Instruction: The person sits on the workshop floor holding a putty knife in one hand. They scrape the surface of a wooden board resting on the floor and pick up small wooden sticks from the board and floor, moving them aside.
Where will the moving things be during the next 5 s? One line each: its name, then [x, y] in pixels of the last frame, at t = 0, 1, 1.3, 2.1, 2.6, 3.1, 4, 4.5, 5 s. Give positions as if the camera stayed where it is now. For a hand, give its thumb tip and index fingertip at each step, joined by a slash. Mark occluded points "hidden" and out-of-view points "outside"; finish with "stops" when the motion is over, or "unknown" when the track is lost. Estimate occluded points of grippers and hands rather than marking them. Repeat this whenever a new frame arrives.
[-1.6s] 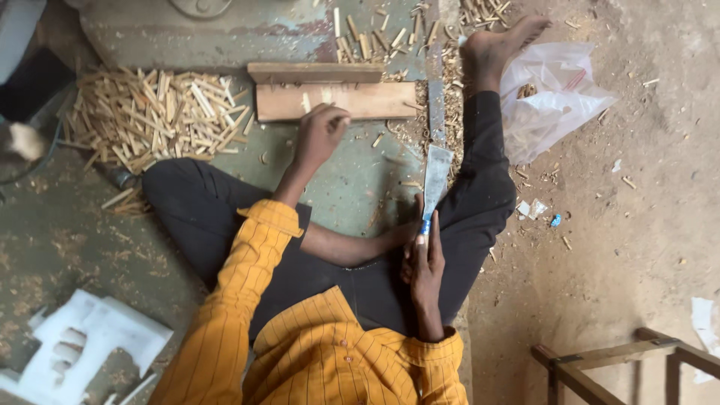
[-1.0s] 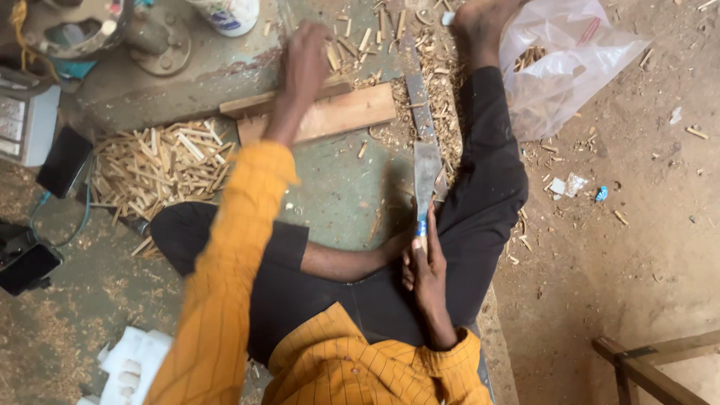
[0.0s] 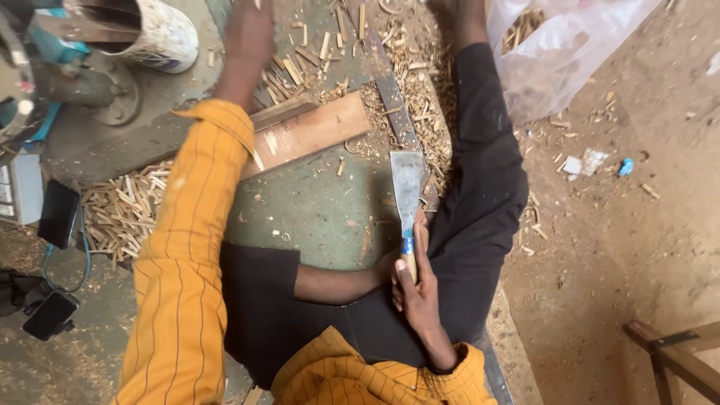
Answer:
putty knife with blue collar: [407, 219] [407, 220] [401, 219] [305, 223] [291, 209] [295, 194] [349, 230] [342, 223] [309, 215]
small wooden stick: hidden [264, 44] [246, 144] [259, 140] [259, 140] [259, 140] [259, 140] [263, 133] [257, 141]
left hand: [261, 23]/outside [264, 54]/[255, 32] [252, 151]/[244, 144] [272, 199]/[301, 198] [290, 204]/[317, 206] [304, 190]/[321, 204] [249, 161]/[246, 160] [272, 140]/[264, 145] [259, 154]/[256, 160]
right hand: [401, 265]/[418, 230] [407, 265]/[417, 230] [403, 259]/[411, 225] [314, 256]/[320, 220] [297, 247]/[300, 212] [292, 244]/[301, 208] [353, 265]/[364, 230] [347, 264]/[356, 228] [316, 250]/[323, 216]

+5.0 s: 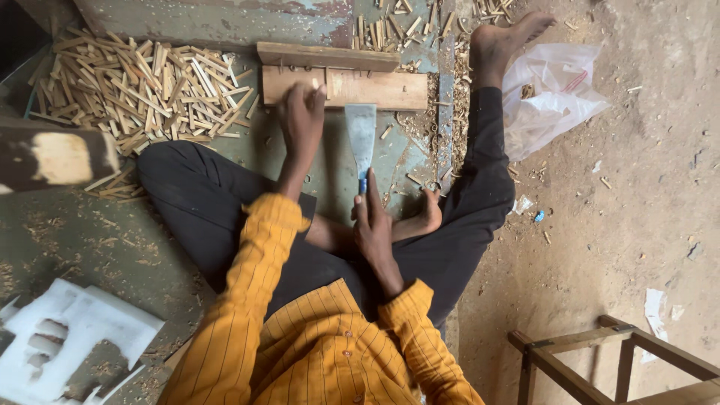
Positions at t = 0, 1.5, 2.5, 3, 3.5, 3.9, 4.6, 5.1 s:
putty knife with blue collar: [362, 164] [373, 176] [467, 215] [470, 217] [465, 210] [470, 209] [466, 206] [461, 206]
small wooden stick: [326, 82] [326, 82] [387, 22] hidden hidden hidden hidden hidden
left hand: [325, 94]/[317, 99] [321, 110]/[317, 109] [389, 18]/[390, 11] outside [322, 92]/[320, 89] [327, 80]/[320, 78] [308, 104]/[303, 86] [337, 131]/[329, 129]
right hand: [358, 198]/[374, 170] [370, 215]/[383, 183] [458, 251]/[469, 225] [466, 250]/[471, 225] [456, 246]/[467, 218] [460, 244]/[475, 219] [456, 241]/[471, 216] [450, 240]/[465, 214]

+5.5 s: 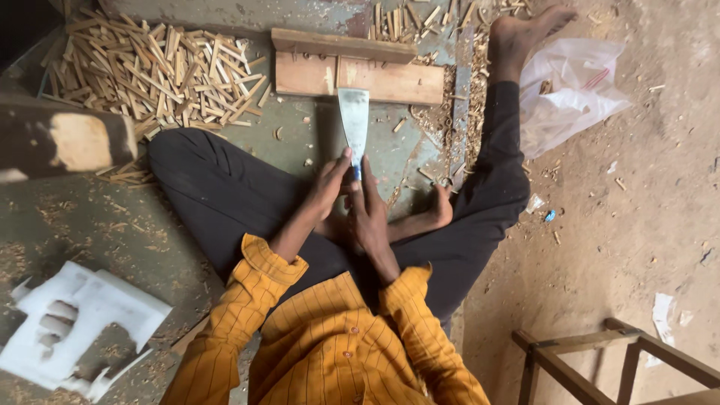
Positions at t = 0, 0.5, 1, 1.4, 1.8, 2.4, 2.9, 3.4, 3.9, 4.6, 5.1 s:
putty knife with blue collar: [356, 152] [349, 147] [348, 137] [346, 124] [349, 119] [428, 187] [420, 187] [412, 193] [418, 190] [413, 189] [412, 188]
small wooden stick: [336, 72] [336, 72] [336, 72] [336, 72] [335, 70] [333, 67] [322, 74] [412, 132] [471, 164] [546, 204] [546, 204]
left hand: [346, 151]/[361, 167] [344, 147]/[357, 167] [344, 136]/[353, 157] [344, 117]/[350, 140] [339, 106]/[348, 130] [338, 73]/[334, 68] [336, 78]/[336, 78] [442, 144]/[445, 132] outside outside outside
right hand: [356, 185]/[368, 157] [348, 179]/[362, 151] [343, 171]/[360, 142] [336, 156]/[355, 130] [342, 155]/[357, 128] [416, 221]/[430, 199] [410, 218]/[424, 197] [406, 218]/[418, 194] stops

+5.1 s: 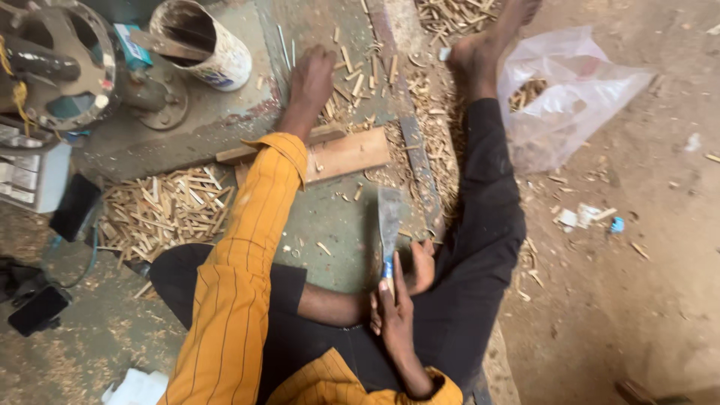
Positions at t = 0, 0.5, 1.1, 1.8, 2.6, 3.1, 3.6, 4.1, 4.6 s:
putty knife with blue collar: [388, 251] [381, 251] [354, 246] [324, 221] [317, 208] [310, 222] [312, 226] [306, 209] [324, 234]
left hand: [329, 65]/[335, 58] [287, 159]/[284, 152] [285, 173]/[284, 169] [332, 219]/[345, 227] [322, 200]/[333, 216] [314, 213]/[332, 227] [315, 218]/[330, 235] [312, 203]/[330, 218] [294, 191]/[300, 200]
right hand: [383, 286]/[396, 257] [378, 287]/[392, 255] [353, 282]/[366, 248] [316, 256]/[326, 226] [306, 247]/[319, 218] [305, 259]/[316, 227] [307, 261]/[319, 230] [298, 243]/[307, 215] [328, 267]/[337, 235]

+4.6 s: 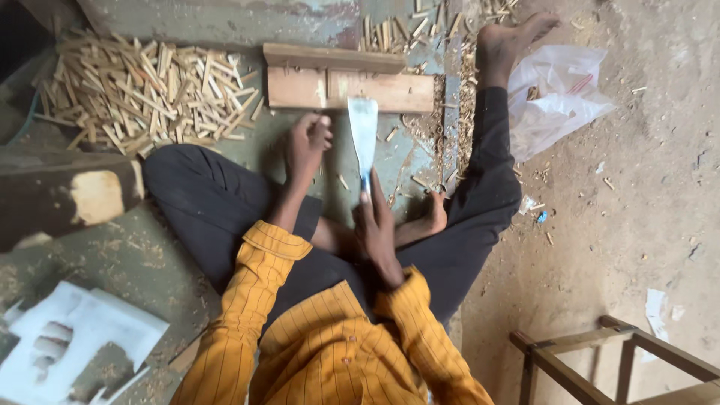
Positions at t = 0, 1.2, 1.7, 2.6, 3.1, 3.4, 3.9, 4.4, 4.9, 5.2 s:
putty knife with blue collar: [364, 165] [344, 158] [343, 146] [344, 152] [342, 149] [340, 139] [344, 132] [392, 194] [369, 176] [349, 154]
left hand: [325, 116]/[325, 128] [337, 151]/[352, 165] [344, 143]/[353, 160] [345, 145]/[356, 164] [343, 143]/[353, 163] [344, 136]/[352, 156] [336, 104]/[342, 119] [333, 81]/[324, 81] [325, 104]/[326, 113] [346, 151]/[359, 164]
right hand: [365, 197]/[374, 170] [346, 189]/[359, 161] [339, 182]/[356, 152] [339, 190]/[356, 160] [338, 182]/[354, 152] [334, 175]/[351, 146] [341, 163]/[353, 134] [390, 220]/[397, 195] [366, 205]/[380, 177] [349, 183]/[361, 154]

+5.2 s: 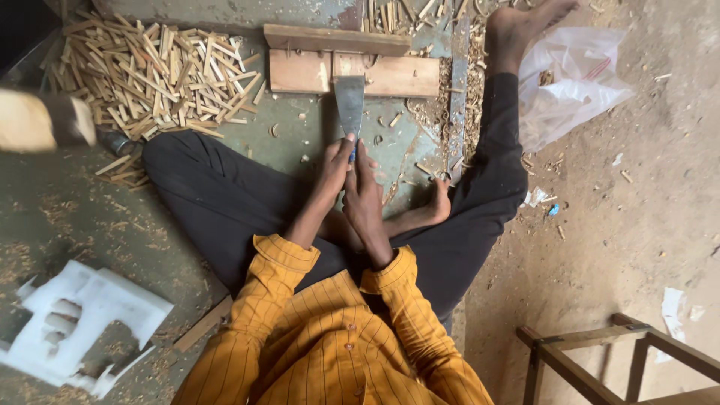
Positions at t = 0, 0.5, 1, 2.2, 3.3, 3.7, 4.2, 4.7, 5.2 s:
putty knife with blue collar: [351, 138] [348, 112] [384, 156] [490, 222] [509, 204] [510, 207] [511, 205] [446, 182] [356, 145]
small wooden stick: hidden hidden hidden hidden [319, 69] [321, 65] [341, 72] [338, 66] [338, 66]
left hand: [348, 136]/[362, 150] [347, 112]/[356, 130] [331, 102]/[324, 102] outside [316, 63]/[313, 63] [327, 67]/[324, 61] [349, 70]/[346, 66] [335, 81]/[332, 78] [352, 145]/[368, 163]
right hand: [350, 167]/[363, 138] [343, 145]/[360, 117] [381, 193]/[390, 167] [476, 247]/[488, 231] [490, 234]/[499, 219] [493, 234]/[500, 219] [496, 232]/[497, 218] [432, 217]/[446, 191] [355, 177]/[365, 154]

